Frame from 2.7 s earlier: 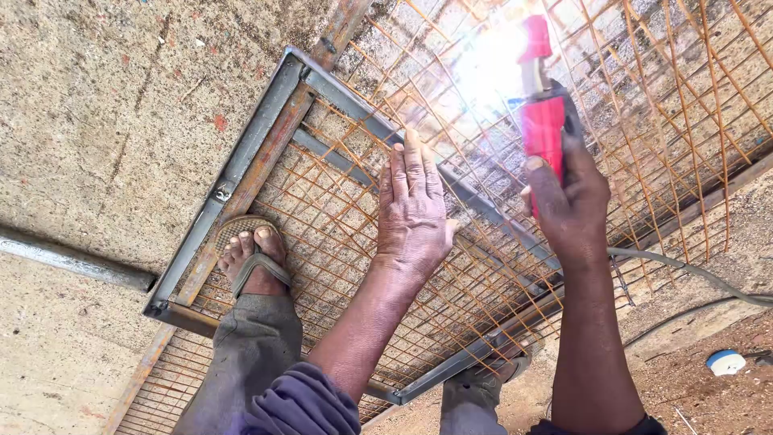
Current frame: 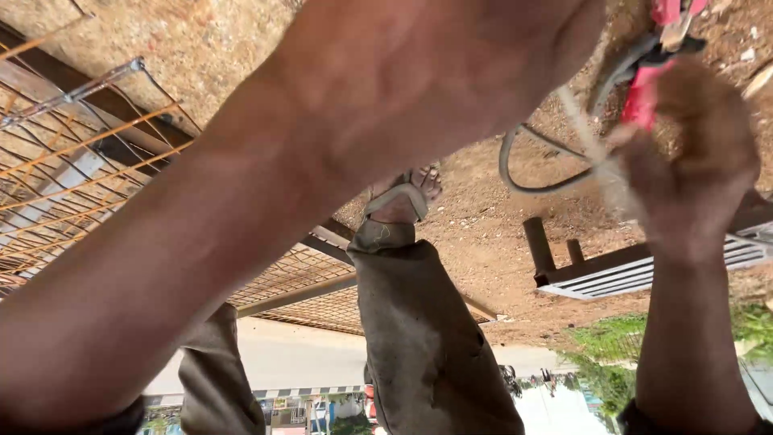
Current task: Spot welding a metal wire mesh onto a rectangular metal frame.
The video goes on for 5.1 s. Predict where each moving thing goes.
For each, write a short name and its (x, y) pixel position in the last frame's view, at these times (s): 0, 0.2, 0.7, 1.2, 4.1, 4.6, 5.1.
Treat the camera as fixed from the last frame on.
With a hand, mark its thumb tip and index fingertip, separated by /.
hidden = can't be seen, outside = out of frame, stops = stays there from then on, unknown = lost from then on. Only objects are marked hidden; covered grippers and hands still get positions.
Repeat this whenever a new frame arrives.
red electrode holder: (656, 66) (634, 51) (593, 101) outside outside outside outside
welding rod: (580, 127) (413, 116) (214, 190) outside hidden hidden hidden
small rusty wire mesh panel: (73, 157) (73, 157) (73, 157) (73, 157) (73, 157) (73, 157) outside
left hand: outside (329, 92)/(322, 47) (194, 211)/(175, 172) (95, 107)/(53, 95) unknown
right hand: (613, 128)/(673, 78) (612, 97)/(655, 66) (627, 106)/(637, 102) outside outside outside outside

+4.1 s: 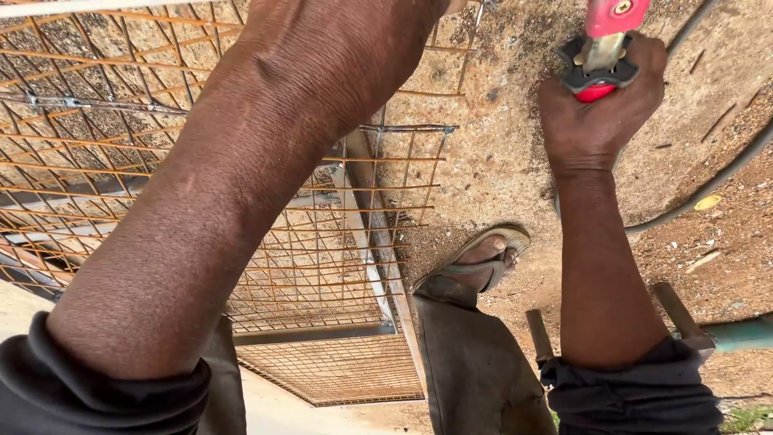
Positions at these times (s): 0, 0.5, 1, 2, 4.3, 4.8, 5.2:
red electrode holder: (601, 58) (607, 64) (668, 69) (752, 196) (476, 307) stops
welding rod: hidden hidden hidden outside hidden hidden (347, 365)
small rusty wire mesh panel: (181, 115) (181, 115) (264, 156) (403, 129) hidden hidden (298, 257)
right hand: (570, 85)/(590, 55) (641, 46)/(623, 44) (704, 66)/(691, 69) (748, 180)/(736, 191) (395, 356)/(387, 341) unknown

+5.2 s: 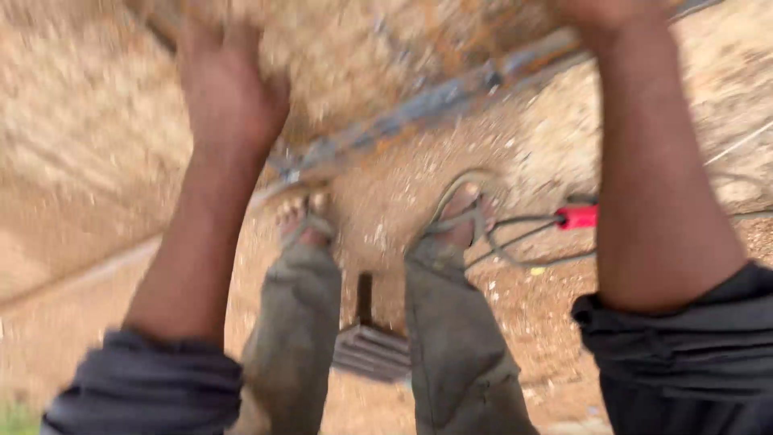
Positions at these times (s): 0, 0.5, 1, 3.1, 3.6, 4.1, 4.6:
small rusty wire mesh panel: (411, 48) (385, 16) (395, 13) (350, 39) outside outside outside
left hand: (278, 89)/(255, 57) (291, 146)/(277, 112) (303, 112)/(277, 86) (271, 54)/(232, 6) (321, 110)/(307, 49) (320, 111)/(302, 51) (319, 121)/(300, 53)

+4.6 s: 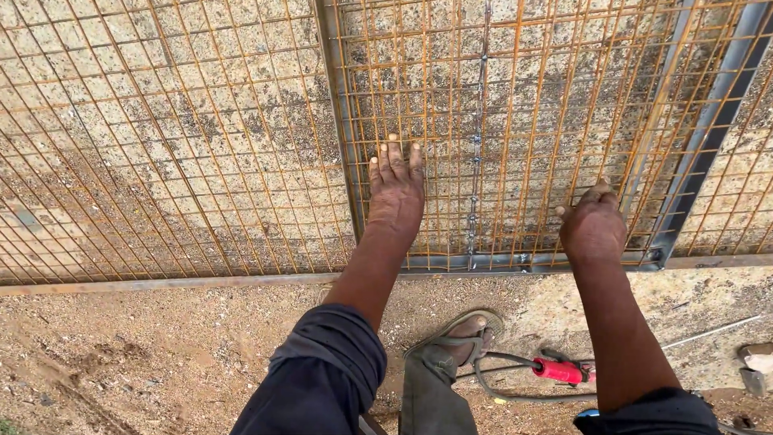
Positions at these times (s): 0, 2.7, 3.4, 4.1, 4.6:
red electrode holder: (565, 371) (565, 371) (614, 347) outside outside
welding rod: (700, 335) (700, 335) (659, 376) (625, 409) outside
small rusty wire mesh panel: (507, 103) hidden (430, 110) stops
right hand: (561, 207)/(611, 182) (553, 268)/(586, 285) (613, 328)/(600, 331) outside outside

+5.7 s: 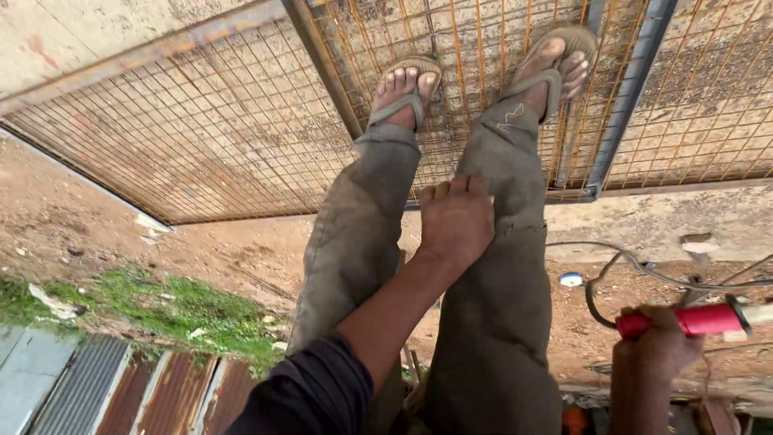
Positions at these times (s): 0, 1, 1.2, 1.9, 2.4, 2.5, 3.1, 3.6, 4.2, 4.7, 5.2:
red electrode holder: (700, 320) (719, 269) (710, 272) (716, 262) (719, 257) (711, 270) (724, 237) (697, 295) (705, 296) (735, 249) (726, 164)
left hand: (489, 200)/(477, 175) (466, 102)/(456, 89) (422, 70)/(403, 68) unknown
right hand: (648, 307)/(679, 310) (659, 252)/(695, 250) (652, 251)/(685, 256) (669, 240)/(700, 239) (690, 235)/(724, 235) (686, 238)/(717, 236) (694, 207)/(722, 209) (645, 275)/(681, 277) (657, 275)/(701, 281) (674, 254)/(710, 249) (652, 191)/(721, 181)

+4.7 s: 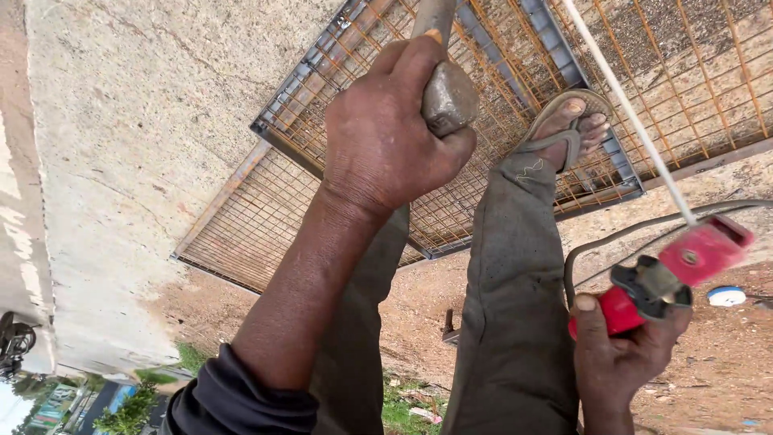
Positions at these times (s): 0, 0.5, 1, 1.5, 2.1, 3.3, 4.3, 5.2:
red electrode holder: (652, 284) (581, 208) (607, 218) (595, 243) (585, 237) (583, 236) (581, 239) (626, 285)
welding rod: (622, 99) (521, 14) (555, 22) (549, 52) (534, 38) (534, 47) (531, 54) (606, 123)
metal-handled hammer: (437, 54) (431, 28) (433, 3) (440, 9) outside outside outside (461, 60)
left hand: (459, 129)/(439, 48) (459, 120)/(430, 23) (460, 114)/(437, 33) (460, 91)/(447, 15) (466, 92)/(446, 13) (473, 90)/(448, 3) (469, 86)/outside (471, 100)/(450, 31)
right hand: (589, 298)/(629, 287) (536, 242)/(597, 220) (555, 245)/(577, 238) (537, 271)/(578, 250) (535, 262)/(583, 243) (534, 265)/(576, 249) (532, 268)/(566, 256) (567, 306)/(609, 297)

